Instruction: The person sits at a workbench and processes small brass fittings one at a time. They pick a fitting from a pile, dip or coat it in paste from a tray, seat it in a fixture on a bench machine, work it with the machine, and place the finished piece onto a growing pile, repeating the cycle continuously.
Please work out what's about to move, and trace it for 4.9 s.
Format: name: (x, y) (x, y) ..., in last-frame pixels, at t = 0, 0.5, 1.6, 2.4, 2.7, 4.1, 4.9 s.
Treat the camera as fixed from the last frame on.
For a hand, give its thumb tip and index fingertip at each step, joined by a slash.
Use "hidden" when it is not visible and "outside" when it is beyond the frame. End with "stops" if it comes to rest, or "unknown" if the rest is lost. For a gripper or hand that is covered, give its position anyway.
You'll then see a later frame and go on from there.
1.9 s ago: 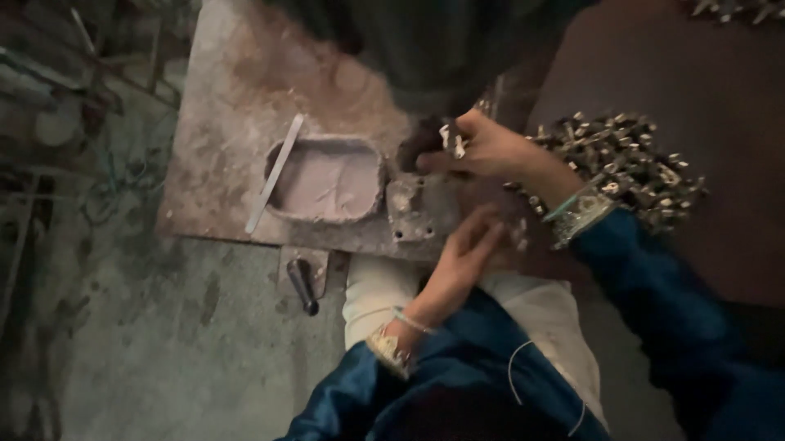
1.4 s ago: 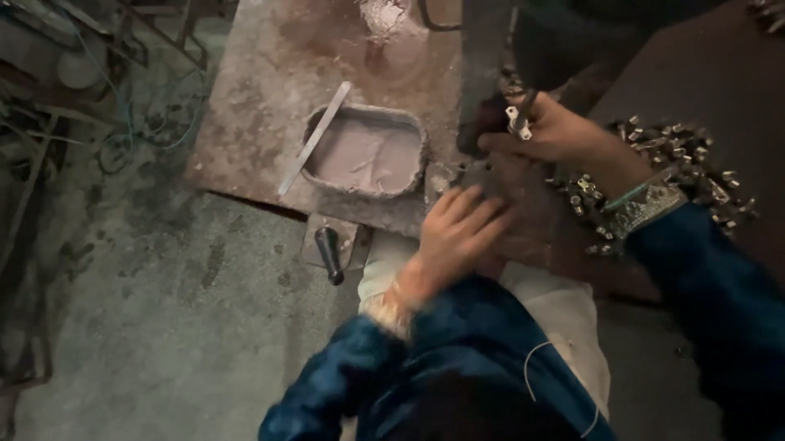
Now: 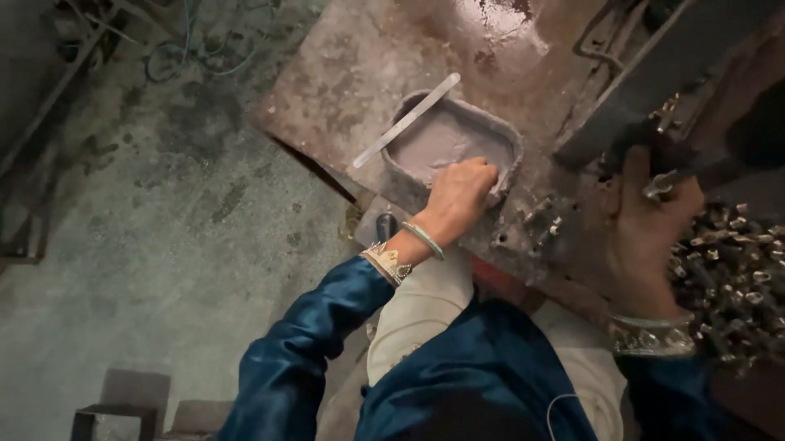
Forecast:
dark hand tool with shiny metal tip: (650, 167) (644, 168) (642, 154) (636, 149) (610, 195) (638, 149) (646, 146)
small brass fitting: (543, 218) (543, 218) (542, 202) (653, 179) (553, 206) (543, 189) (538, 194)
small tapered brass pin: (497, 186) (510, 222) hidden hidden hidden hidden hidden
left hand: (486, 187)/(487, 181) (500, 229)/(503, 221) (535, 207)/(537, 186) (623, 188)/(641, 133) (536, 210)/(567, 172) (559, 195)/(554, 161) (528, 231)/(527, 208)
right hand: (631, 146)/(633, 161) (625, 146)/(631, 153) (618, 139)/(621, 150) (632, 157)/(602, 151) (580, 195)/(591, 177) (621, 131)/(624, 133) (635, 131)/(638, 137)

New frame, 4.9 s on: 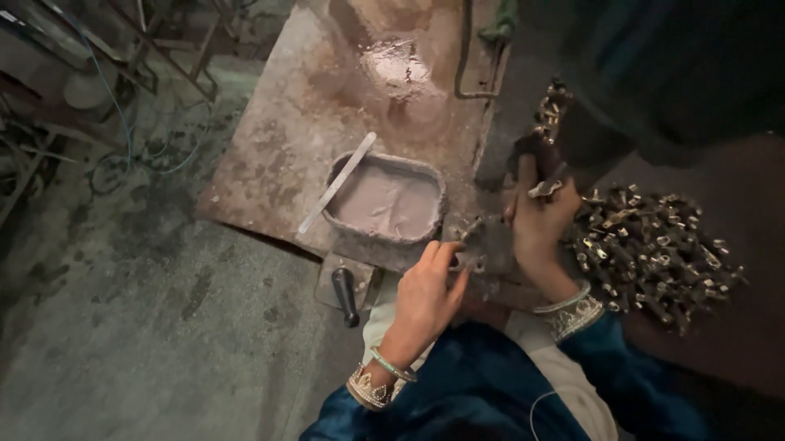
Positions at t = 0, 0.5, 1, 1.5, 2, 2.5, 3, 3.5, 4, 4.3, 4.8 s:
dark hand tool with shiny metal tip: (540, 172) (534, 174) (529, 182) (529, 180) (538, 179) (528, 188) (522, 225) (666, 297) (575, 216) (609, 238) (563, 279)
round yellowish jar: hidden (417, 111) (417, 111) (417, 111) (417, 111) (417, 111) (417, 111) (416, 93) (417, 105) (419, 111) (420, 122)
small brass fitting: (466, 233) (501, 240) (419, 100) hidden hidden hidden hidden hidden hidden hidden hidden
left hand: (467, 268)/(461, 248) (500, 277)/(510, 255) (414, 126)/(432, 89) (451, 242)/(446, 227) (463, 259)/(457, 237) (509, 254)/(532, 219) (482, 242)/(490, 221) (413, 118)/(413, 113) (426, 126)/(420, 117) (428, 145)/(425, 134) (544, 279)/(541, 266)
right hand: (527, 162)/(532, 166) (523, 164)/(529, 157) (511, 174)/(514, 171) (514, 168)/(517, 170) (527, 169)/(533, 165) (505, 218)/(507, 206) (494, 273)/(518, 225) (626, 308)/(658, 284) (549, 219)/(582, 227) (577, 240)/(597, 229) (553, 302)/(560, 274)

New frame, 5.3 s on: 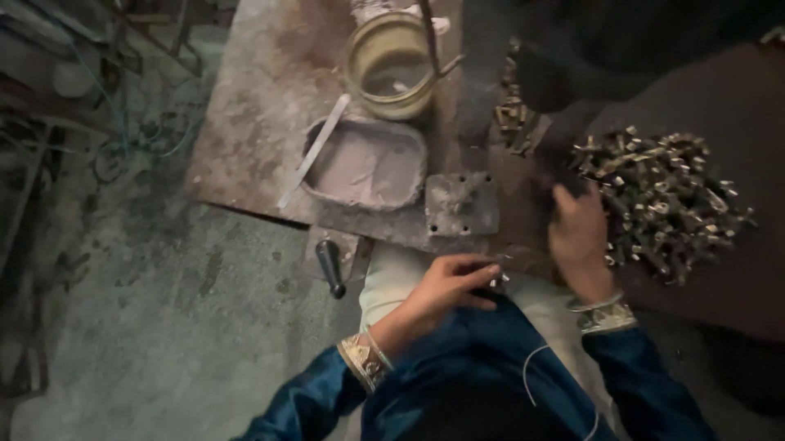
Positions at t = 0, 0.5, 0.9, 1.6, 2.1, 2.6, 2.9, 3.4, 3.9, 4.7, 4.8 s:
dark hand tool with shiny metal tip: (550, 236) (554, 250) (563, 274) (498, 250) (454, 207) (502, 171) (519, 153) (516, 144) (524, 128) stops
small brass fitting: (497, 277) (532, 215) hidden hidden hidden hidden hidden hidden hidden hidden hidden
small brass fitting: hidden hidden hidden hidden hidden hidden hidden hidden hidden (519, 244) (555, 233)
small tapered brass pin: hidden hidden hidden (405, 195) (406, 190) (460, 172) hidden hidden hidden hidden hidden
left hand: (489, 267)/(500, 260) (515, 245)/(535, 214) (517, 249)/(516, 242) (399, 204)/(398, 197) (390, 186)/(397, 177) (453, 190)/(464, 155) (482, 187)/(465, 135) (481, 188)/(457, 129) (513, 213)/(524, 192) (510, 246)/(520, 236) (531, 249)/(540, 223)
right hand: (560, 219)/(555, 188) (549, 263)/(546, 243) (560, 274)/(557, 258) (506, 238)/(481, 236) (454, 220)/(450, 213) (497, 189)/(492, 172) (510, 167)/(512, 143) (507, 158)/(503, 145) (510, 148)/(509, 145) (520, 146)/(507, 141) (525, 144)/(513, 140)

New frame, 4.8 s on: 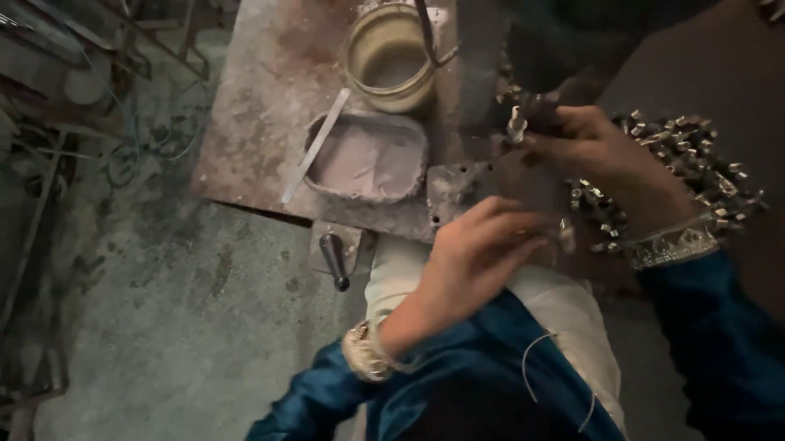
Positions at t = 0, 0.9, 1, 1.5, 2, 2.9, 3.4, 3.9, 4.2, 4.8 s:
dark hand tool with shiny metal tip: (527, 123) (539, 117) (538, 117) (535, 119) (523, 140) (533, 147) (529, 146) (525, 148) (530, 148) (520, 146)
small brass fitting: (554, 230) (510, 217) (487, 204) (467, 213) (444, 224) (444, 224) (444, 224) (448, 227) (461, 225) (445, 221)
small tapered brass pin: hidden hidden (548, 206) (548, 206) (536, 226) (409, 199) (447, 253) hidden hidden hidden
left hand: (535, 247)/(544, 221) (511, 242)/(532, 206) (496, 241)/(507, 217) (485, 216)/(488, 184) (542, 255)/(549, 236) (400, 196)/(402, 186) (463, 257)/(457, 243) (456, 226)/(451, 204) (450, 212)/(450, 193) (446, 227)/(443, 200)
right hand: (530, 142)/(518, 139) (537, 136)/(525, 129) (542, 142)/(533, 134) (537, 142)/(528, 133) (524, 153)/(519, 140) (527, 168)/(528, 159) (533, 162)/(550, 149) (520, 164)/(524, 149) (526, 163)/(530, 151) (519, 169)/(519, 156)

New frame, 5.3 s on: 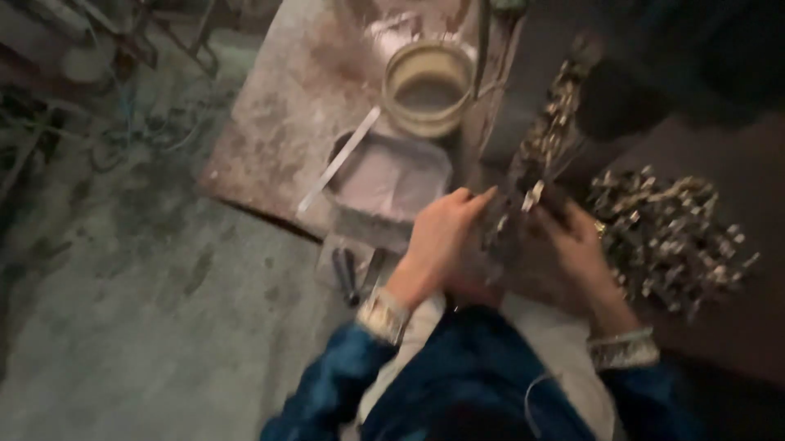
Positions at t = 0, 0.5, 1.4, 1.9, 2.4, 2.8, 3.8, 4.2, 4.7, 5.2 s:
dark hand tool with shiny metal tip: (542, 196) (522, 204) (565, 167) (564, 154) (562, 152) (578, 152) (576, 156) (573, 159) (571, 164) (563, 161)
small brass fitting: (498, 220) (431, 88) hidden hidden hidden hidden hidden hidden hidden hidden
small brass fitting: hidden hidden hidden hidden (535, 284) (531, 236) (490, 223) (490, 223) (490, 223) (496, 229)
small tapered brass pin: hidden hidden hidden hidden hidden (569, 227) (419, 189) (434, 204) (466, 234) hidden
left hand: (477, 212)/(500, 176) (434, 97)/(428, 67) (547, 189)/(530, 153) (615, 251)/(653, 226) (530, 282)/(545, 269) (514, 266)/(539, 238) (415, 198)/(422, 189) (426, 200)/(427, 197) (458, 242)/(457, 229) (494, 251)/(485, 236)
right hand: (544, 207)/(543, 191) (538, 248)/(523, 217) (560, 182)/(557, 165) (552, 174)/(546, 160) (564, 170)/(551, 158) (568, 170)/(557, 162) (572, 175)/(568, 163) (568, 182)/(566, 176) (567, 180)/(567, 177) (558, 176)/(558, 171)

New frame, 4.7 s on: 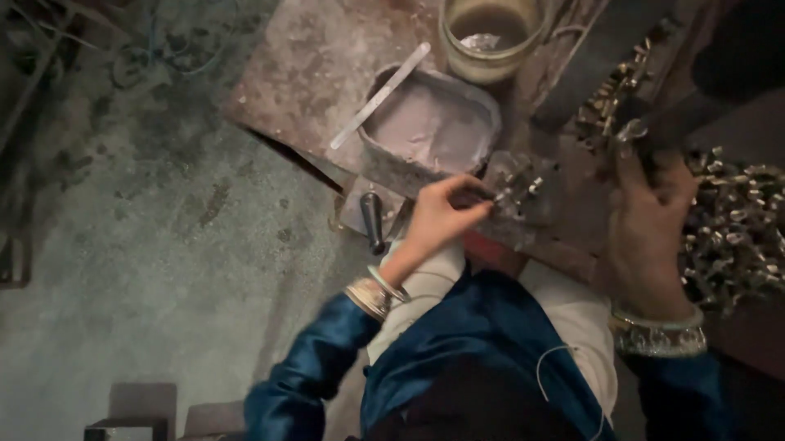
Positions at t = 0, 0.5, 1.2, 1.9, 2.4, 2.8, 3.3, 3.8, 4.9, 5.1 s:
dark hand tool with shiny metal tip: (634, 132) (628, 127) (620, 129) (585, 162) (566, 198) (591, 156) (612, 131) (590, 162) (632, 113) (629, 116)
small brass fitting: (525, 191) (532, 196) (524, 190) (562, 175) (511, 128) hidden hidden hidden hidden hidden
left hand: (488, 207)/(488, 192) (526, 220)/(519, 204) (502, 186)/(501, 156) (542, 179)/(582, 150) (517, 134)/(521, 113) (576, 188)/(580, 158) (562, 162)/(569, 125) (645, 187)/(658, 155) (532, 211)/(552, 166) (553, 197)/(562, 187)
right hand: (625, 150)/(626, 148) (618, 145)/(618, 139) (608, 158)/(609, 148) (579, 176)/(580, 155) (563, 243)/(570, 206) (582, 176)/(580, 158) (595, 150)/(594, 141) (571, 159)/(578, 143) (622, 134)/(611, 120) (623, 139)/(611, 120)

